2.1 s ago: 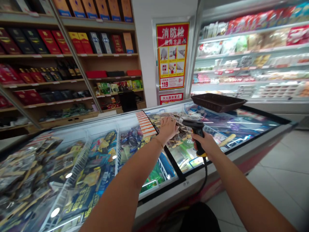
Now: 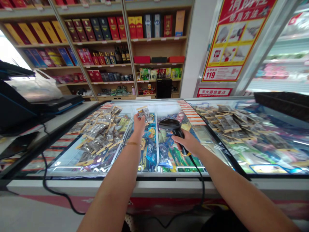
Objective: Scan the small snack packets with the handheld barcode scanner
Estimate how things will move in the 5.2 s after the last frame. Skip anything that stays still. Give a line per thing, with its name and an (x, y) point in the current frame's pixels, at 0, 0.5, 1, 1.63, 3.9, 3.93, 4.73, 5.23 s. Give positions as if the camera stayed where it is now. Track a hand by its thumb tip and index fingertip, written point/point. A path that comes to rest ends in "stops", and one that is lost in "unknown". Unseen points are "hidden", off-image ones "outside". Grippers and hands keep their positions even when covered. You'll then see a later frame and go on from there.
black handheld barcode scanner: (175, 128) (175, 128) (218, 122) (286, 123) (170, 128) (170, 129) (177, 124) (248, 121)
small clear snack packet: (143, 113) (144, 113) (178, 111) (227, 107) hidden hidden hidden hidden
small clear snack packet: hidden hidden hidden hidden (148, 117) (148, 117) (171, 113) (187, 110)
right hand: (171, 137)/(173, 135) (171, 136)/(174, 135) (210, 126)/(213, 127) (270, 125)/(272, 127) (166, 137)/(169, 135) (166, 137)/(169, 135) (173, 131)/(176, 130) (238, 125)/(240, 125)

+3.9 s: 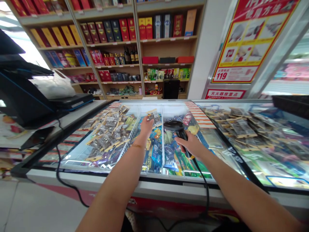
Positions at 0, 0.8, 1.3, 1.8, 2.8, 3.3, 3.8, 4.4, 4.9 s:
black handheld barcode scanner: (178, 130) (186, 126) (267, 126) outside (187, 121) (186, 125) (186, 125) (188, 125) (185, 126)
small clear snack packet: (154, 117) (179, 114) (196, 111) (244, 109) hidden hidden hidden hidden hidden
small clear snack packet: hidden hidden hidden hidden hidden hidden hidden (166, 118) (158, 115)
right hand: (174, 138)/(176, 137) (181, 132)/(184, 132) (255, 130)/(257, 131) (303, 127)/(307, 131) (179, 124)/(183, 124) (179, 129)/(183, 129) (180, 130)/(183, 130) (182, 130)/(185, 129) (179, 132)/(183, 131)

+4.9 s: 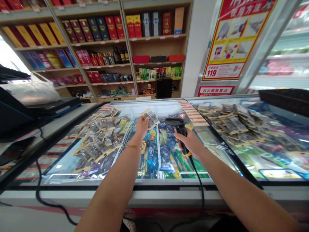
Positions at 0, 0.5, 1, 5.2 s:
left hand: (149, 118)/(148, 118) (153, 122)/(148, 120) (153, 123)/(149, 120) unknown

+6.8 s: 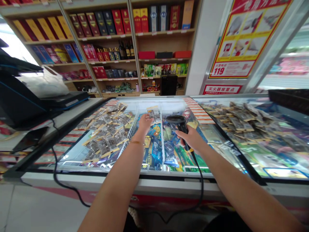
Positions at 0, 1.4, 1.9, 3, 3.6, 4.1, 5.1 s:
black handheld barcode scanner: (180, 124) (195, 120) outside outside (206, 114) (181, 120) (183, 120)
small clear snack packet: (154, 115) (157, 113) (244, 122) hidden hidden hidden hidden
left hand: (154, 119)/(150, 117) (159, 117)/(155, 115) (245, 123)/(236, 120) (258, 135)/(258, 130) (169, 122)/(167, 119) unknown
right hand: (175, 132)/(179, 131) (190, 125)/(192, 125) (307, 132)/outside (304, 135)/outside (197, 118)/(202, 119) (173, 123)/(177, 124) (175, 125)/(179, 125)

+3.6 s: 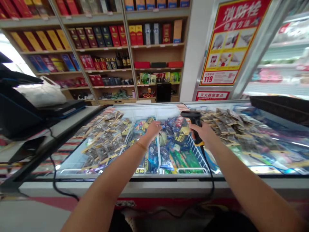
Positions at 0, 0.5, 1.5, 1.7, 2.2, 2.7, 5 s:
black handheld barcode scanner: (194, 120) (174, 126) (175, 126) (175, 126) (173, 129) (169, 131) (217, 119)
small clear snack packet: hidden hidden (133, 123) (148, 119) (151, 122) (150, 123) hidden
right hand: (187, 124)/(191, 125) (167, 129)/(171, 129) (169, 131)/(172, 130) (169, 131)/(173, 130) (168, 133)/(170, 133) (165, 138)/(167, 137) (209, 123)/(212, 123)

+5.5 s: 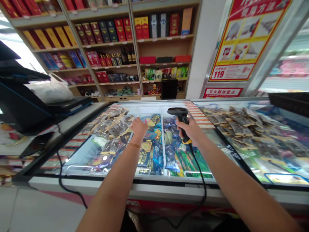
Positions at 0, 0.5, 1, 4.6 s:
black handheld barcode scanner: (181, 117) (180, 127) (176, 129) (197, 127)
right hand: (174, 122)/(178, 122) (173, 132)/(176, 131) (170, 136)/(173, 134) (191, 134)/(195, 134)

